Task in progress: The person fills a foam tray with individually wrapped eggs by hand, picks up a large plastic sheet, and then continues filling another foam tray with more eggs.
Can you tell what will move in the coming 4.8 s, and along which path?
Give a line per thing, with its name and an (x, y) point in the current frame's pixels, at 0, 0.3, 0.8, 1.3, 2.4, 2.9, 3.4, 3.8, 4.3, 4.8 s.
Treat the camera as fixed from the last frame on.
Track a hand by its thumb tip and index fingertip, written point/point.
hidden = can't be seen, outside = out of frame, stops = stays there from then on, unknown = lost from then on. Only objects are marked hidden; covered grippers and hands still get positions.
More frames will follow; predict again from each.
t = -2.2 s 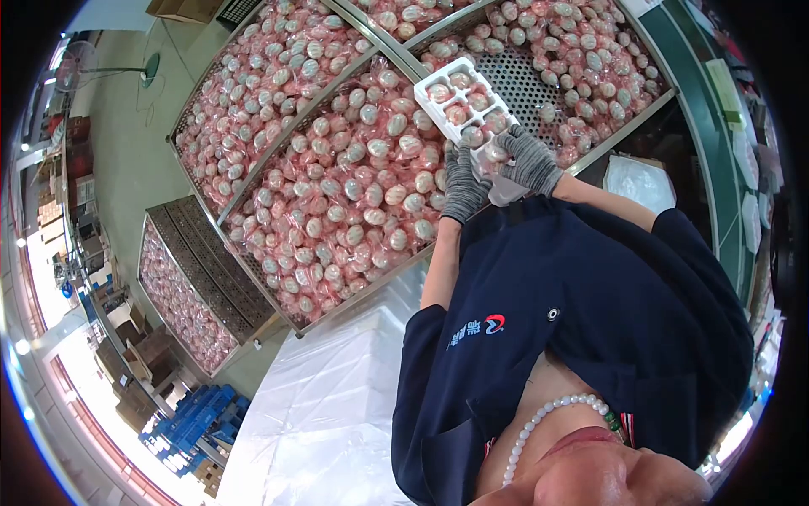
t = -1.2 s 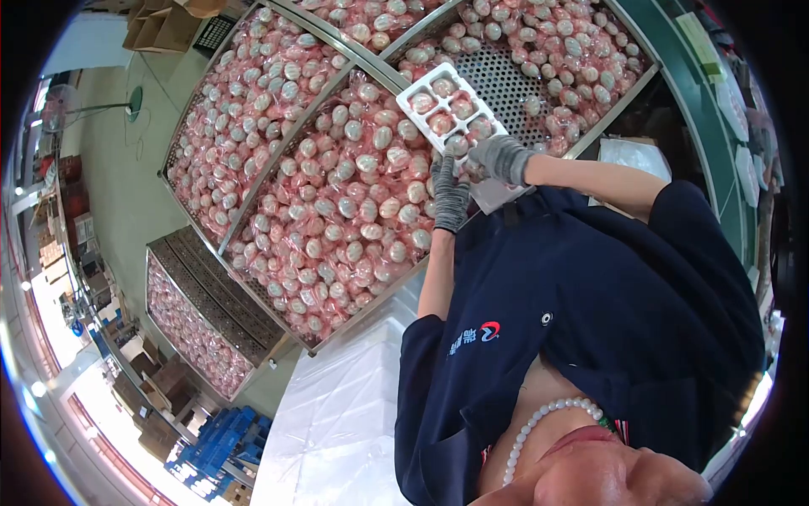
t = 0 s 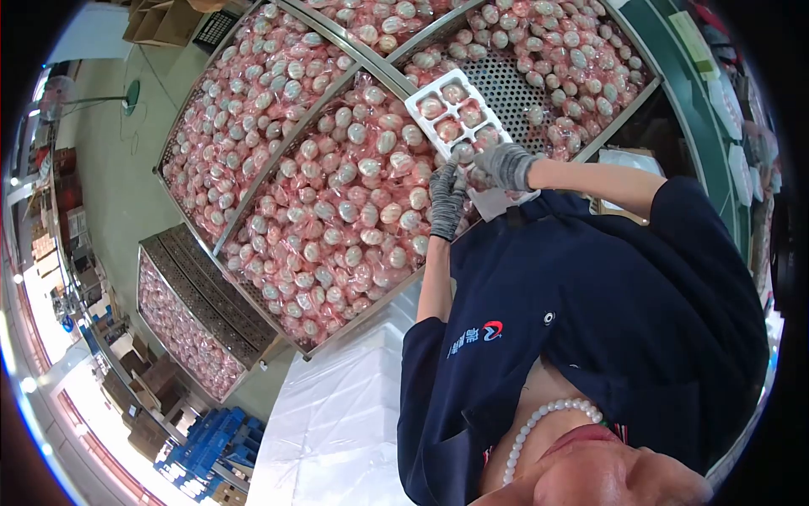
egg in clear and red wrapper: (535, 115) (535, 115) (535, 115) (535, 115) (535, 115) (535, 115) (534, 113) (521, 120) (535, 123) (509, 168)
left hand: (462, 179)/(454, 158) (459, 178)/(458, 153) (467, 183)/(459, 153) (466, 181)/(455, 157) (470, 179)/(455, 159) (459, 186)/(446, 172) (473, 178)/(449, 165) (486, 170)/(451, 164) (492, 176)/(451, 161) (489, 198)/(453, 175)
right hand: (487, 187)/(486, 169) (476, 178)/(479, 154) (490, 181)/(487, 173) (490, 184)/(487, 178) (476, 173)/(476, 165) (467, 185)/(466, 181) (538, 109)/(542, 105) (521, 114)/(535, 108) (557, 114)/(537, 106) (510, 185)/(509, 154)

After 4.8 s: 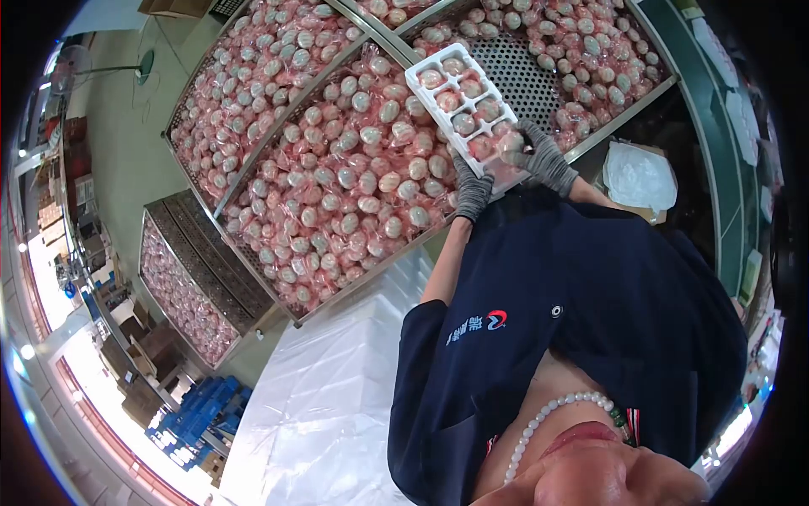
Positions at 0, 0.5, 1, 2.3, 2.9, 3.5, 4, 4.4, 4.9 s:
egg in clear and red wrapper: (480, 147) (480, 147) (480, 147) (480, 147) (480, 147) (482, 146) (482, 148) (481, 155) (495, 98)
egg in clear and red wrapper: (511, 143) (500, 168) (496, 168) (497, 175) stops
left hand: (489, 172)/(453, 147) (490, 173)/(458, 148) (487, 177)/(460, 150) (486, 172)/(466, 156) (486, 173)/(466, 157) (490, 172)/(464, 154) (488, 158)/(456, 143) (491, 165)/(457, 150) (480, 170)/(448, 159)
right hand: (508, 157)/(510, 127) (502, 184)/(502, 158) (503, 179)/(499, 166) (503, 152)/(496, 139) (493, 142)/(493, 135) (496, 135)/(492, 129) (491, 146)/(498, 139) (486, 147)/(495, 143) (530, 91)/(523, 105)

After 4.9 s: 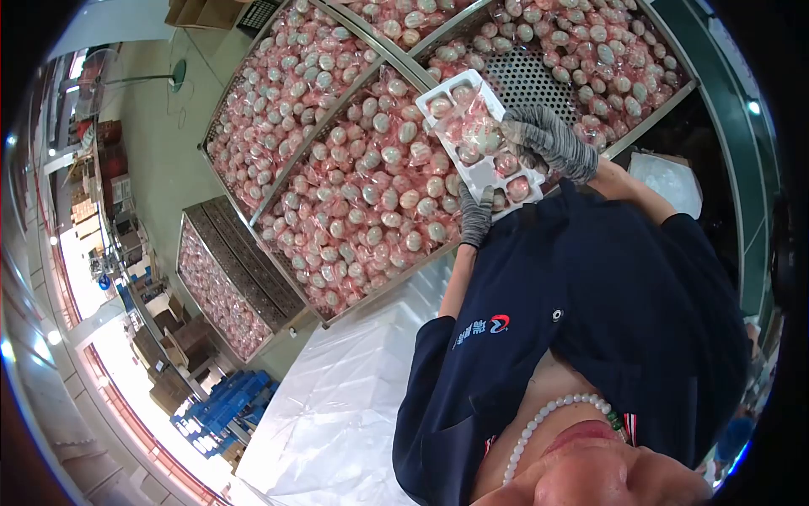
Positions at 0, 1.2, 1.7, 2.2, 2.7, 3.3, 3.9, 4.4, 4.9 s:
egg in clear and red wrapper: (482, 134) (539, 76) (499, 145) (503, 150) (489, 145) (494, 147) (495, 127) (492, 126) (497, 134)
left hand: (489, 190)/(461, 179) (486, 187)/(448, 174) (476, 130)/(459, 115) (452, 155)/(445, 122) (451, 155)/(463, 156) (482, 169)/(472, 156) (483, 152)/(479, 142) (475, 148)/(471, 144) (498, 160)/(490, 158)
right hand: (509, 129)/(508, 140) (571, 107)/(554, 121) (540, 138)/(529, 148) (538, 123)/(528, 135) (516, 168)/(511, 113) (519, 185)/(484, 120) (504, 152)/(495, 105) (511, 152)/(493, 109) (521, 153)/(491, 109)

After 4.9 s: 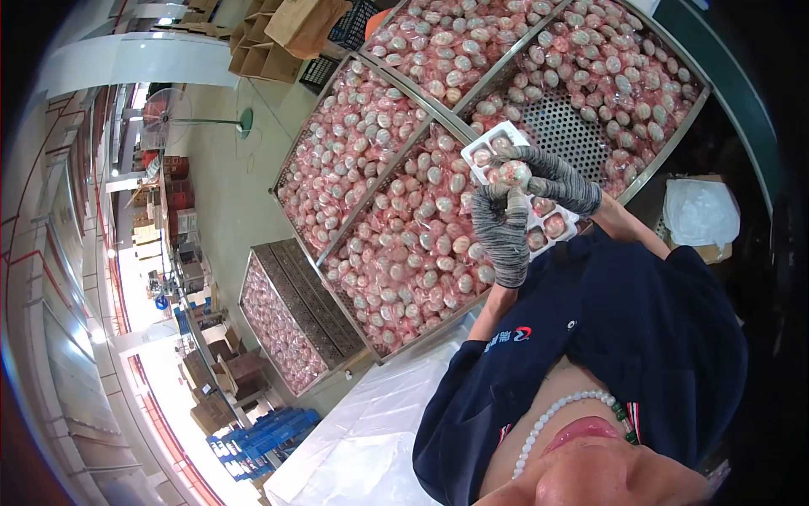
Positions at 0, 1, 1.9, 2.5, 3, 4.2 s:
egg in clear and red wrapper: (513, 175) (512, 170) (481, 181) (513, 182) (513, 186) (506, 193)
left hand: (513, 195)/(506, 194) (507, 187)/(469, 163) (511, 193)/(501, 181) (512, 205)/(510, 203) (489, 182)/(490, 180) (489, 193)/(492, 191)
right hand: (531, 187)/(506, 155) (522, 148)/(507, 168) (525, 163)/(512, 176) (521, 203)/(503, 161) (521, 171)/(513, 177) (509, 177)/(502, 168)

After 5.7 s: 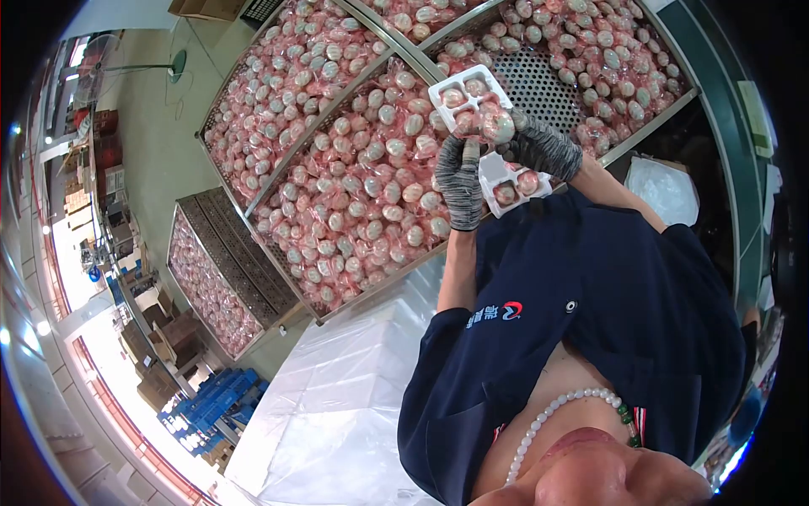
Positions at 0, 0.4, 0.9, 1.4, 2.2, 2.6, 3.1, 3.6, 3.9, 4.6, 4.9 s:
egg in clear and red wrapper: (497, 126) (493, 136) (501, 140) (500, 144) (498, 149) (495, 150) (498, 150) (502, 142) stops
left hand: (470, 143)/(472, 134) (486, 146)/(469, 129) (496, 154)/(484, 132) (496, 156)/(488, 134) (489, 157)/(483, 137) (486, 158)/(481, 138) (490, 153)/(484, 137) (500, 157)/(484, 141) (493, 154)/(479, 140) (492, 154)/(485, 145) (490, 152)/(486, 140)
right hand: (519, 119)/(496, 122) (505, 141)/(488, 124) (504, 157)/(488, 135) (516, 138)/(491, 136) (508, 166)/(493, 144) (511, 164)/(493, 145) (508, 168)/(496, 151) (517, 127)/(494, 134) (513, 129)/(493, 140) stops

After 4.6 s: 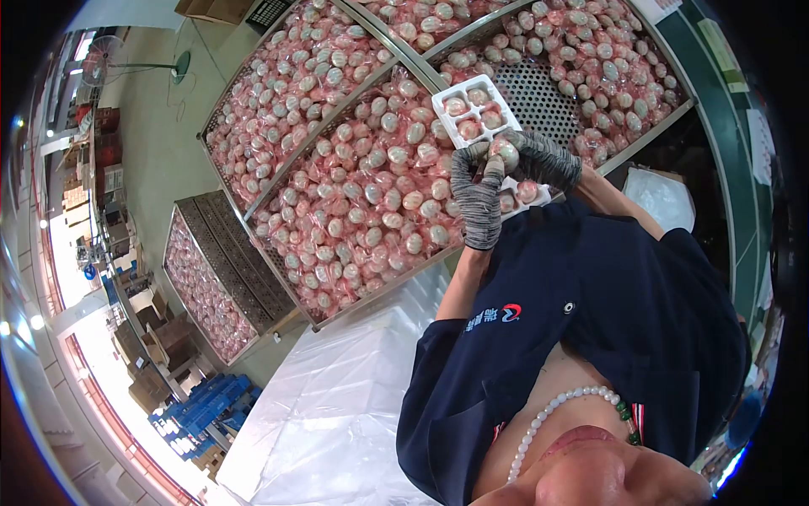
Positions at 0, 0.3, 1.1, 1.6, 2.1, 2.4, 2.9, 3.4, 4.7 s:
egg in clear and red wrapper: (503, 154) (506, 153) (615, 145) (678, 148) hidden hidden hidden hidden hidden
egg in clear and red wrapper: hidden hidden hidden hidden hidden hidden (606, 38) (596, 46) (486, 175)
left hand: (494, 161)/(488, 152) (493, 158)/(489, 147) (498, 160)/(494, 148) (500, 143)/(494, 139) (473, 184)/(463, 182) (467, 192)/(458, 191) (444, 207)/(438, 203) (480, 183)/(465, 174) (490, 184)/(469, 169)
right hand: (510, 135)/(497, 150) (512, 133)/(501, 149) (629, 146)/(616, 144) (686, 148)/(677, 143) (677, 129)/(672, 130) (686, 123)/(685, 122) (605, 53)/(600, 40) (605, 51)/(596, 45) (490, 185)/(491, 157)

